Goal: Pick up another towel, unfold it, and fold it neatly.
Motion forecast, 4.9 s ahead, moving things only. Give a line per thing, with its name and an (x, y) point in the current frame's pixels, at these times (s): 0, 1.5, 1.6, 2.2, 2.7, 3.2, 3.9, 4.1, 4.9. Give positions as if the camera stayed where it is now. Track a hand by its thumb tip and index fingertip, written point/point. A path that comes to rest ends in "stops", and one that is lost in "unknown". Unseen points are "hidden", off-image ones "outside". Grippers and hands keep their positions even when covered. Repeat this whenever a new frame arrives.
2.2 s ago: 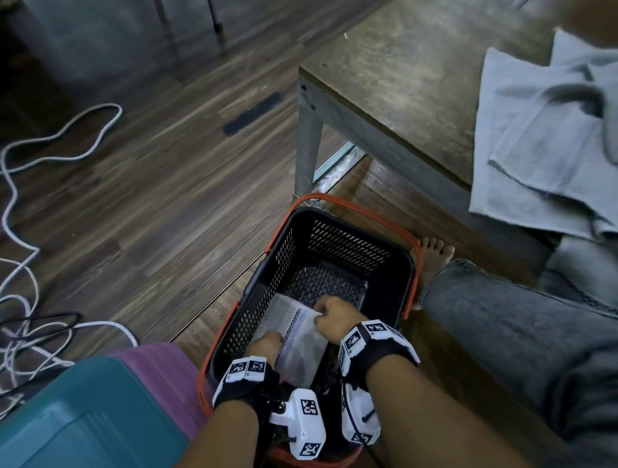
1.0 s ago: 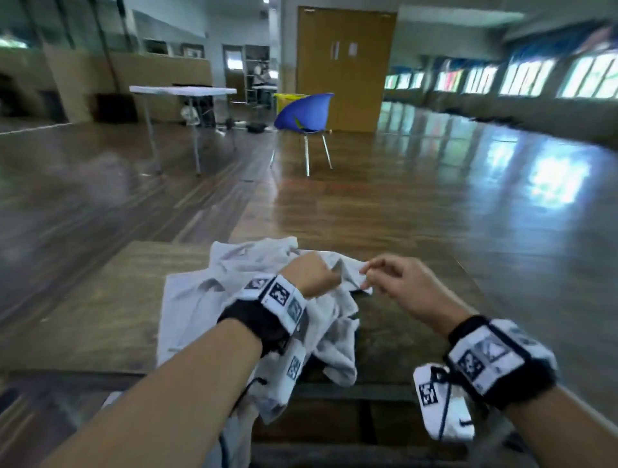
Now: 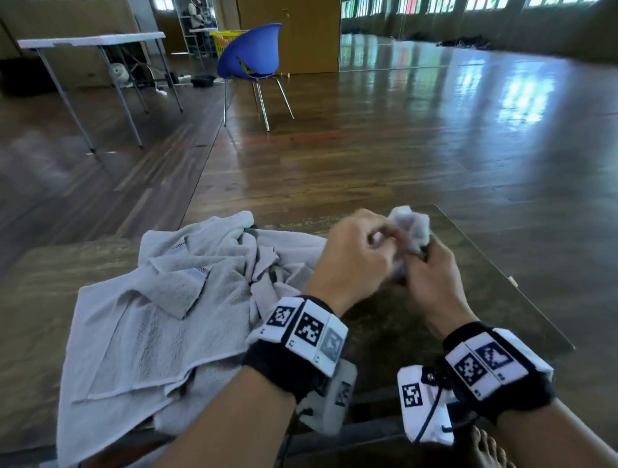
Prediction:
grey towel with checkered stripe: (398, 241) (395, 246) (395, 254) (398, 253) (407, 280) (401, 267) (407, 261) (411, 277) (394, 280)
left hand: (392, 242)/(406, 236) (353, 215)/(362, 232) (369, 219)/(380, 232) (340, 206)/(339, 229) (398, 249)/(396, 239) (365, 227)/(366, 203) (378, 229)/(375, 196) (406, 250)/(401, 238) (356, 227)/(357, 225)
right hand: (400, 243)/(394, 235) (428, 247)/(470, 219) (419, 254)/(447, 215) (448, 242)/(440, 242) (412, 247)/(409, 258) (444, 247)/(432, 245) (448, 255)/(443, 263) (413, 255)/(417, 261) (431, 272)/(422, 270)

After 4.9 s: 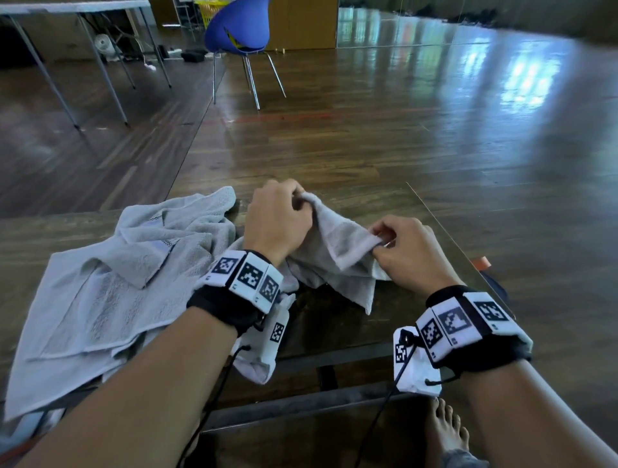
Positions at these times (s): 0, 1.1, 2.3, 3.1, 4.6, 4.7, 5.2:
grey towel with checkered stripe: (338, 251) (345, 249) (340, 280) (346, 141) (342, 224) (341, 225) (354, 277)
left hand: (304, 199)/(307, 197) (312, 219)/(319, 217) (325, 274)/(322, 281) (283, 131)/(293, 131) (254, 243)/(249, 259) (254, 235)/(249, 249) (278, 275)/(274, 289)
right hand: (376, 245)/(367, 242) (383, 231)/(366, 224) (340, 283)/(353, 293) (380, 145)/(383, 140) (457, 252)/(447, 247) (457, 251)/(447, 250) (428, 265)/(433, 287)

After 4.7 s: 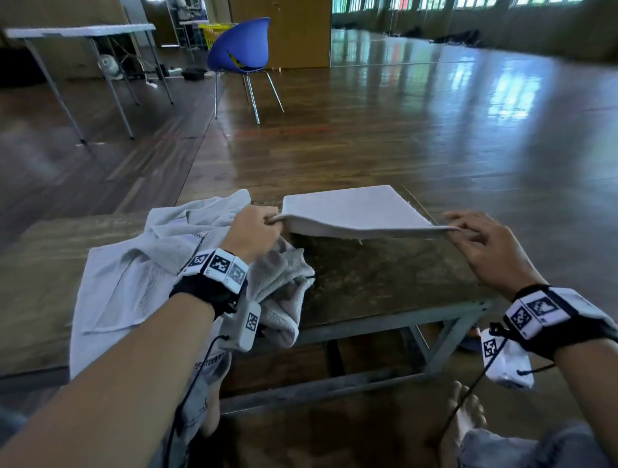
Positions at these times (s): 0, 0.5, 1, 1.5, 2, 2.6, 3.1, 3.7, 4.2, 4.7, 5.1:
grey towel with checkered stripe: (352, 213) (365, 256) (365, 258) (371, 277) (373, 278) (355, 278) (355, 280) (356, 277) (360, 272) stops
left hand: (279, 224)/(274, 236) (302, 255)/(300, 265) (311, 265)/(299, 269) (325, 259)/(320, 266) (330, 249)/(327, 258) (283, 247)/(284, 247) (289, 246)/(281, 250) (291, 230)/(289, 232) (295, 220)/(286, 215) (291, 217)/(288, 220) (290, 215)/(290, 219)
right hand: (449, 233)/(441, 232) (426, 246)/(431, 263) (422, 263)/(423, 276) (430, 240)/(427, 251) (429, 247)/(428, 260) (413, 254)/(428, 266) (402, 265)/(402, 267) (423, 235)/(418, 234) (435, 226)/(437, 220) (437, 227)/(440, 225) (442, 223)/(439, 219)

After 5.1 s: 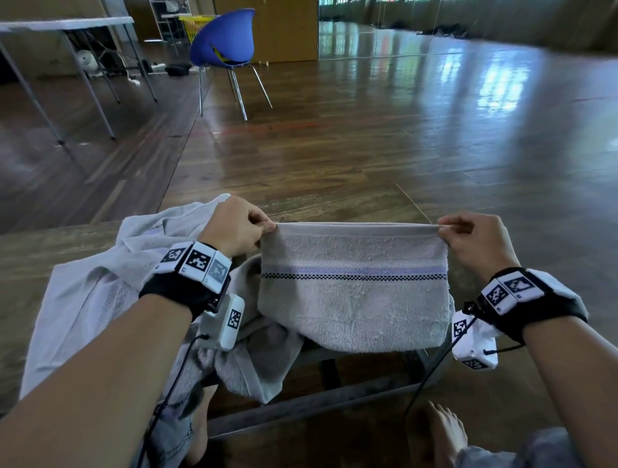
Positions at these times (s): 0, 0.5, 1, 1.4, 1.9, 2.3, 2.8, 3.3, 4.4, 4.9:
grey towel with checkered stripe: (354, 285) (358, 290) (380, 146) (367, 248) (373, 250) (372, 280) (376, 279) (377, 278) (375, 279) (371, 279)
left hand: (274, 224)/(274, 229) (287, 237)/(277, 247) (275, 106)/(274, 111) (291, 253)/(285, 258) (339, 295)/(331, 285) (339, 264)/(328, 266) (306, 239)/(304, 246) (314, 245)/(314, 240) (285, 226)/(291, 227) (291, 252)/(287, 249)
right hand: (440, 228)/(437, 224) (446, 244)/(440, 253) (520, 100)/(523, 104) (465, 268)/(459, 267) (423, 282)/(423, 289) (396, 265)/(403, 267) (338, 277)/(326, 259) (327, 279)/(319, 269) (331, 280)/(321, 269) (350, 274)/(340, 260)

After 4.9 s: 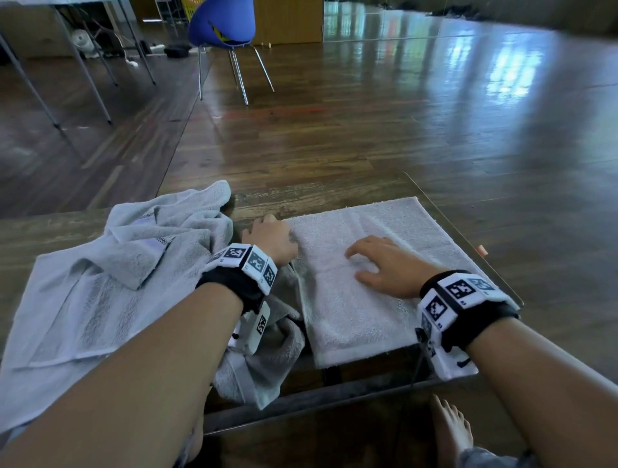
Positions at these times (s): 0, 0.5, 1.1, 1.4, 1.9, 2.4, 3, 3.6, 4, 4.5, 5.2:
grey towel with checkered stripe: (377, 275) (374, 269) (375, 268) (374, 259) (382, 249) (381, 247) (391, 258) (383, 263) (384, 267) (360, 278) (374, 233)
left hand: (290, 244)/(286, 242) (361, 315)/(348, 280) (344, 348)/(338, 325) (329, 311)/(324, 305) (293, 246)/(283, 251) (272, 212)/(278, 228) (298, 210)/(282, 236) (314, 219)/(302, 227) (316, 234)/(313, 231) (285, 249)/(284, 241) (289, 243)/(288, 228)
right hand: (354, 270)/(343, 254) (451, 282)/(446, 257) (484, 324)/(468, 304) (498, 287)/(493, 287) (497, 235)/(494, 230) (495, 228)/(494, 231) (487, 239)/(483, 248) (473, 223)/(471, 226) (458, 236)/(457, 237) (427, 247)/(425, 248) (463, 269)/(467, 249)

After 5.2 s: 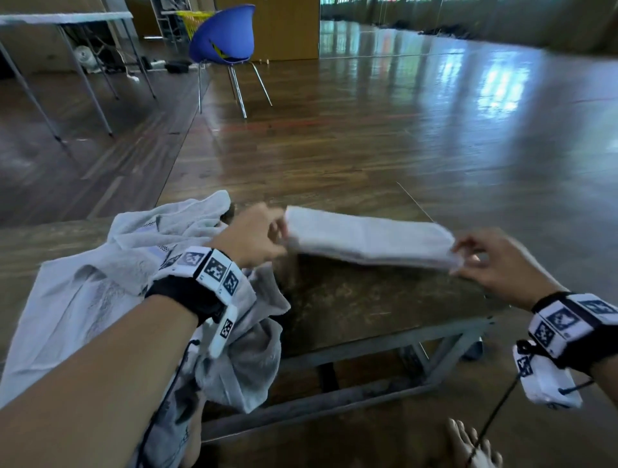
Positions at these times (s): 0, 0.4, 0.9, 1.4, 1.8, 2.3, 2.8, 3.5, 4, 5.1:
grey towel with checkered stripe: (367, 238) (363, 250) (366, 250) (374, 275) (371, 275) (368, 275) (371, 284) (364, 282) (380, 267) (371, 283)
left hand: (286, 248)/(286, 234) (287, 258)/(269, 267) (322, 261)/(322, 251) (369, 277)/(366, 263) (373, 295)/(361, 258) (353, 306)/(326, 257) (350, 303)/(326, 302) (328, 302)/(346, 298) (341, 288)/(334, 288) (334, 265)/(324, 280)
right hand: (452, 272)/(455, 253) (440, 268)/(455, 286) (415, 264)/(416, 250) (383, 279)/(376, 256) (379, 292)/(374, 255) (405, 268)/(419, 243) (375, 303)/(375, 274) (389, 350)/(371, 296) (415, 247)/(409, 254) (390, 253)/(409, 245)

